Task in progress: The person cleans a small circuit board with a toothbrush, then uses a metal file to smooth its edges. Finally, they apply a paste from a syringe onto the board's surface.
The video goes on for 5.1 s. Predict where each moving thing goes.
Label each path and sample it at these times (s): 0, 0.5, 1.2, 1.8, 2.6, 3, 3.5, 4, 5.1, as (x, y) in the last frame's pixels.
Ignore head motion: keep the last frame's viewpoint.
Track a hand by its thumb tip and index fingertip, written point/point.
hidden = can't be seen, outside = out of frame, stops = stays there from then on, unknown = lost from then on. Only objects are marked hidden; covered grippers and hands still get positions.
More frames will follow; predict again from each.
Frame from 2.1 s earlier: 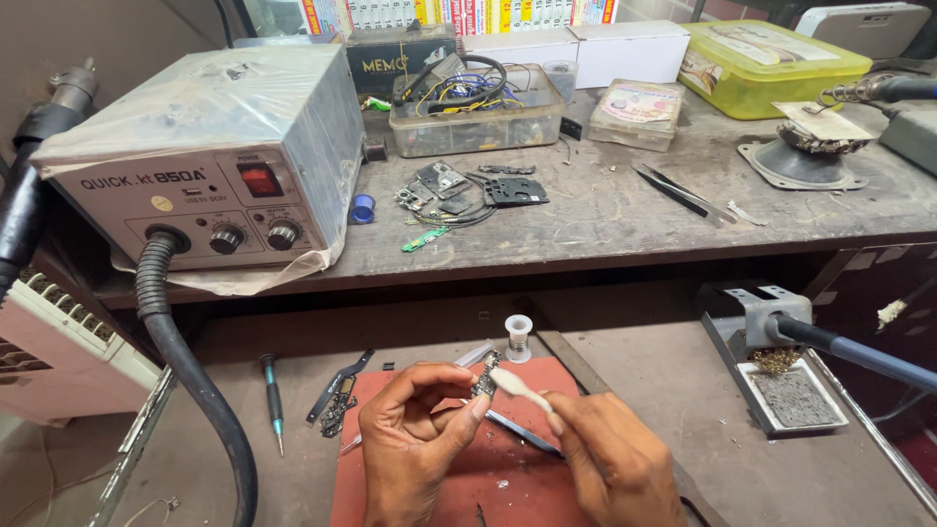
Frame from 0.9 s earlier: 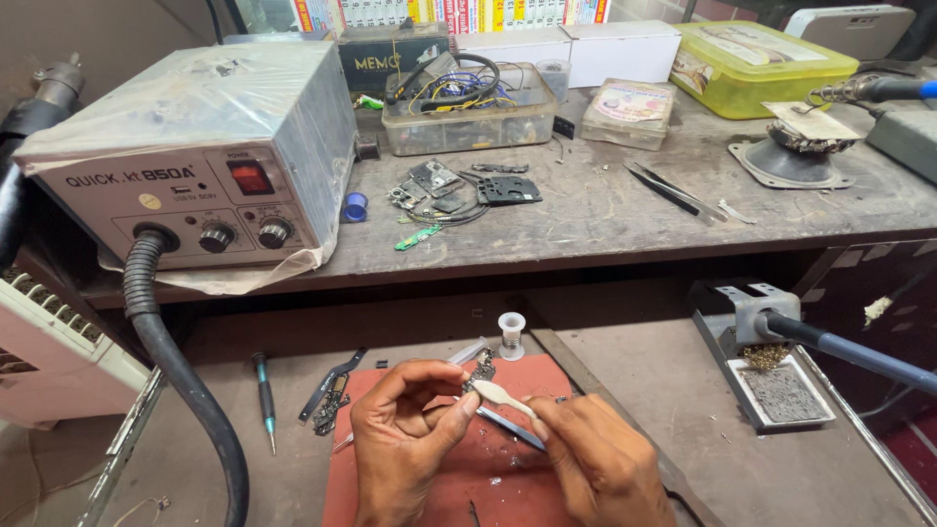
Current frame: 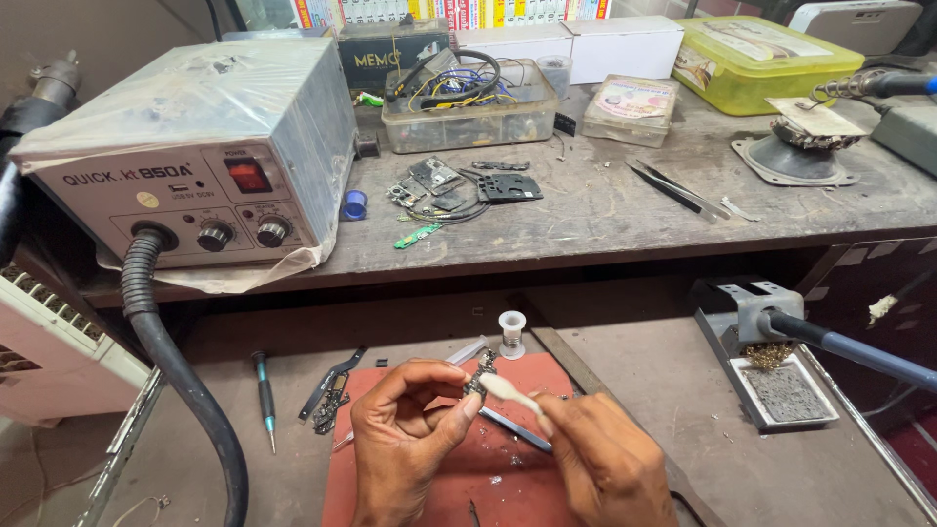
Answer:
small black circuit board: (480, 376) (482, 373) (492, 382) (516, 399) (523, 408) (523, 408) (522, 408) (518, 410) (484, 383)
white and green toothbrush: (534, 407) (532, 412) (565, 389) (570, 377) (574, 386) (576, 389) (575, 389) (572, 390) (530, 402)
left hand: (472, 404)/(459, 376) (473, 406)/(462, 377) (480, 410)/(473, 382) (493, 420)/(501, 394) (496, 426)/(499, 396) (492, 426)/(498, 396) (492, 428)/(498, 399) (489, 413)/(492, 391) (474, 396)/(468, 393)
right hand: (548, 420)/(545, 398) (544, 423)/(542, 402) (573, 403)/(563, 387) (567, 390)/(549, 396) (561, 399)/(554, 404) (561, 400)/(554, 401) (560, 400)/(553, 401) (556, 396)/(551, 387) (541, 414)/(532, 406)

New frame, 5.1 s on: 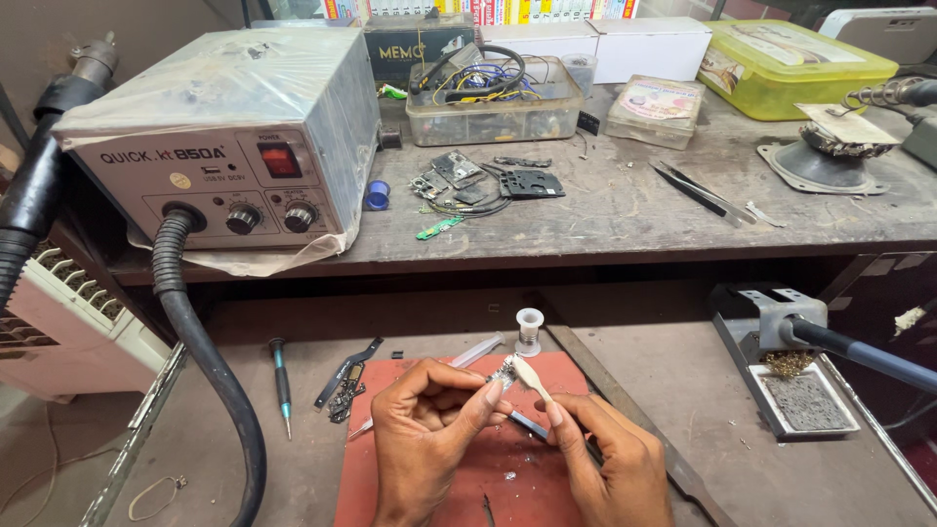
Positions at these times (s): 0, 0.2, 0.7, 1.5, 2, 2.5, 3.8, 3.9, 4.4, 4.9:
white and green toothbrush: (546, 398) (550, 396) (542, 394) (531, 401) (526, 410) (530, 404) stops
right hand: (557, 410)/(548, 402) (559, 408)/(550, 403) (546, 407)/(531, 406) (536, 415)/(522, 412) (532, 423)/(516, 414) (534, 417)/(522, 412) (536, 425)/(524, 421) (531, 428)/(519, 432) (535, 421)/(525, 420) (535, 425)/(525, 420)

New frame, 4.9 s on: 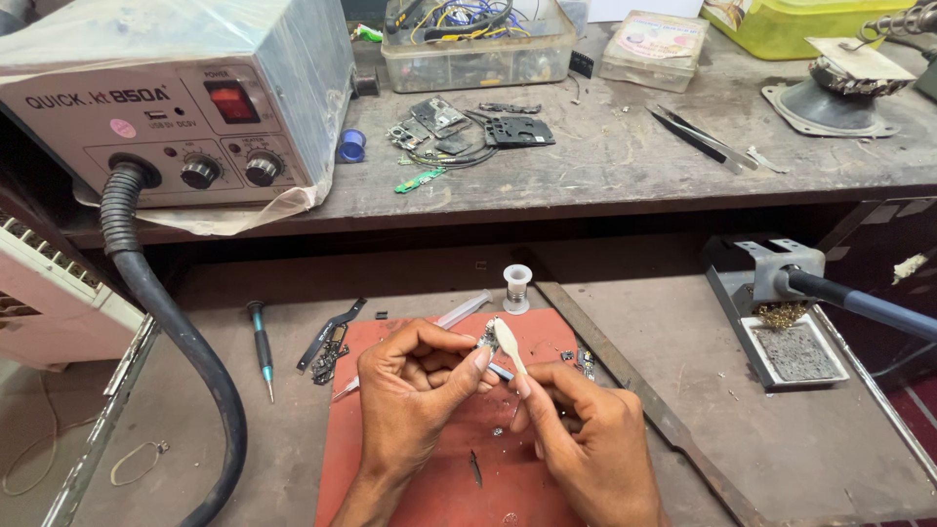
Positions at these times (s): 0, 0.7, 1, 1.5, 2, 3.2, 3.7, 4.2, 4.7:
small black circuit board: (489, 338) (490, 342) (492, 346) (495, 349) (489, 359) (487, 368) (488, 366) stops
white and green toothbrush: (521, 369) (518, 375) (524, 369) (525, 366) (514, 376) (505, 382) (509, 375) (514, 371) (518, 377)
left hand: (479, 355)/(472, 344) (481, 359)/(474, 346) (485, 361)/(479, 351) (484, 366)/(482, 357) (480, 377)/(475, 358) (480, 383)/(478, 371) (480, 384)/(476, 370) stops
right hand: (523, 383)/(512, 379) (522, 391)/(509, 380) (526, 386)/(513, 378) (527, 384)/(514, 380) (520, 397)/(514, 402) (517, 398)/(521, 415) (520, 392)/(521, 404) (525, 389)/(526, 405) (527, 399)/(531, 413)

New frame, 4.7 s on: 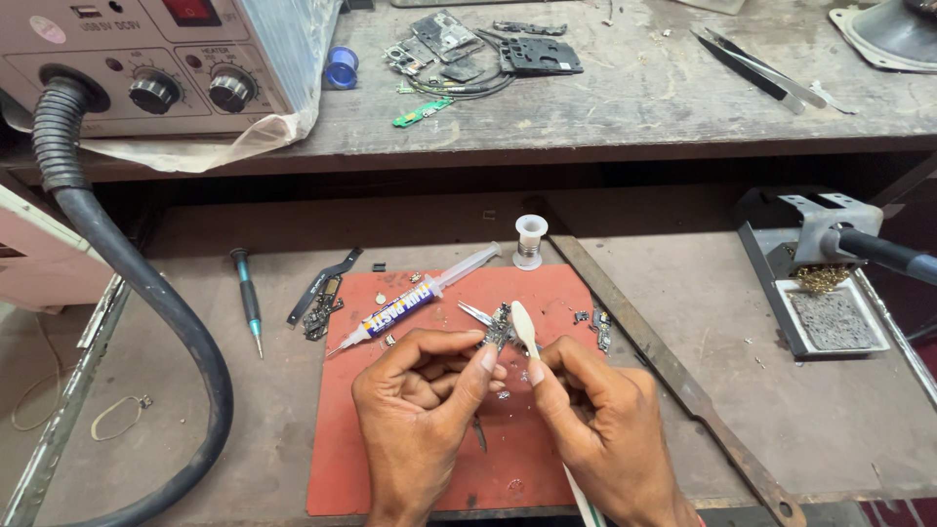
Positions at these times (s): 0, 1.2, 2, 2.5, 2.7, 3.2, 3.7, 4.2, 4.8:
small black circuit board: (498, 328) (503, 344) (516, 361) (523, 371) (521, 376) (517, 394) (514, 401) (508, 404) (509, 408)
white and green toothbrush: (534, 356) (568, 323) (555, 339) (572, 365) stops
left hand: (486, 360)/(480, 339) (481, 367)/(481, 336) (495, 386)/(497, 350) (499, 398)/(504, 360) (496, 401)/(500, 363) (492, 414)/(497, 380) (492, 419)/(496, 383) (487, 416)/(491, 383) (486, 421)/(493, 391)
right hand: (538, 370)/(541, 385) (579, 341)/(578, 323) (560, 352)/(553, 316) (555, 360)/(553, 326) (559, 382)/(548, 336) (548, 421)/(537, 375) (550, 407)/(542, 381) (542, 412)/(537, 386) (542, 418)/(535, 391)

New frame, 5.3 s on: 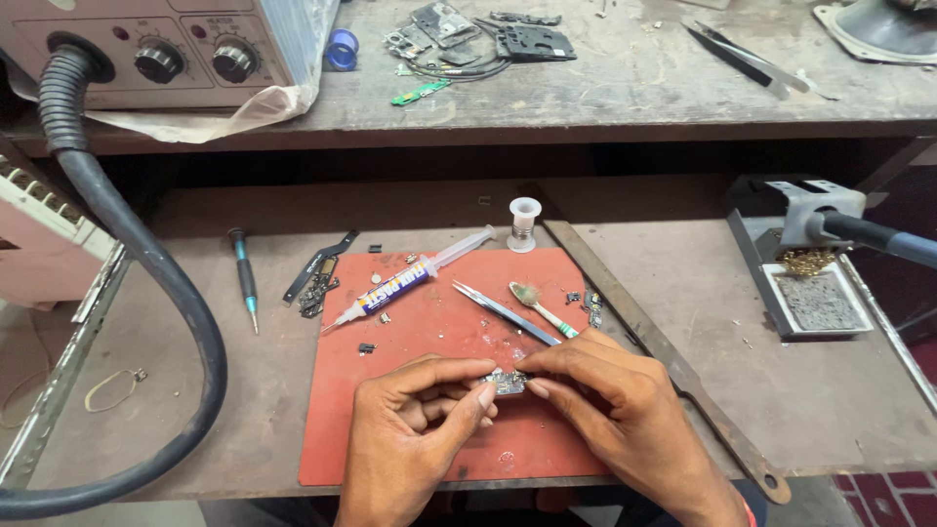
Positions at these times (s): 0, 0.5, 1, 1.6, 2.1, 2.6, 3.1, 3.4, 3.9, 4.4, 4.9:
small black circuit board: (507, 382) (506, 383) (507, 385) (507, 381) (504, 379) (505, 381) (506, 397) (505, 407) (502, 418) (501, 420) (501, 445)
left hand: (486, 394)/(491, 368) (487, 395)/(495, 369) (487, 396)/(495, 370) (493, 408)/(493, 375) (490, 404)/(491, 369) (492, 404)/(492, 369) (494, 419)/(497, 387) (492, 430)/(492, 394) (480, 435)/(483, 398) (477, 442)/(481, 401) (485, 462)/(488, 427)
right hand: (540, 390)/(533, 367) (539, 391)/(535, 368) (539, 394)/(535, 371) (542, 391)/(539, 367) (539, 465)/(547, 351) (547, 486)/(539, 370) (548, 481)/(544, 369) (541, 454)/(539, 377) (539, 434)/(533, 406) stops

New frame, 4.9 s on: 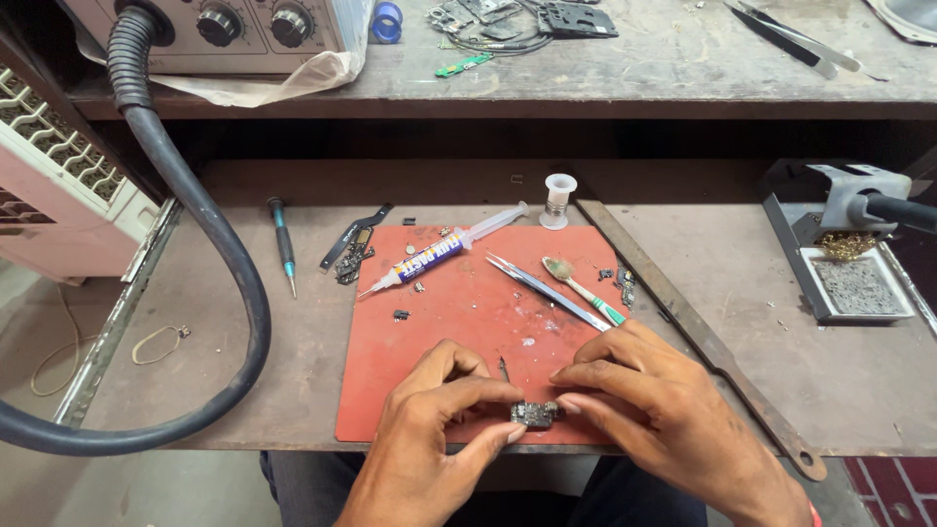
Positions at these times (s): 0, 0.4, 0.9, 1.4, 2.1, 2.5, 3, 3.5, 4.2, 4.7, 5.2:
small black circuit board: (533, 414) (533, 400) (530, 399) (530, 398) (535, 422) (535, 427) (537, 421) (547, 382) (568, 299) (582, 263) (578, 246)
left hand: (517, 429)/(521, 396) (513, 421)/(515, 385) (509, 419)/(514, 383) (511, 419)/(515, 384) (515, 443)/(514, 406) (517, 448)/(517, 407) (519, 445)/(518, 407) (526, 403)/(526, 369) (549, 321)/(553, 291) (564, 287)/(570, 251) (562, 268)/(561, 228)
right hand: (575, 411)/(565, 383) (573, 412)/(565, 384) (562, 416)/(561, 387) (561, 416)/(558, 386) (567, 438)/(561, 407) (568, 442)/(560, 408) (570, 439)/(562, 402) (584, 395)/(578, 364) (610, 311)/(603, 282) (622, 282)/(619, 242) (622, 264)/(619, 224)

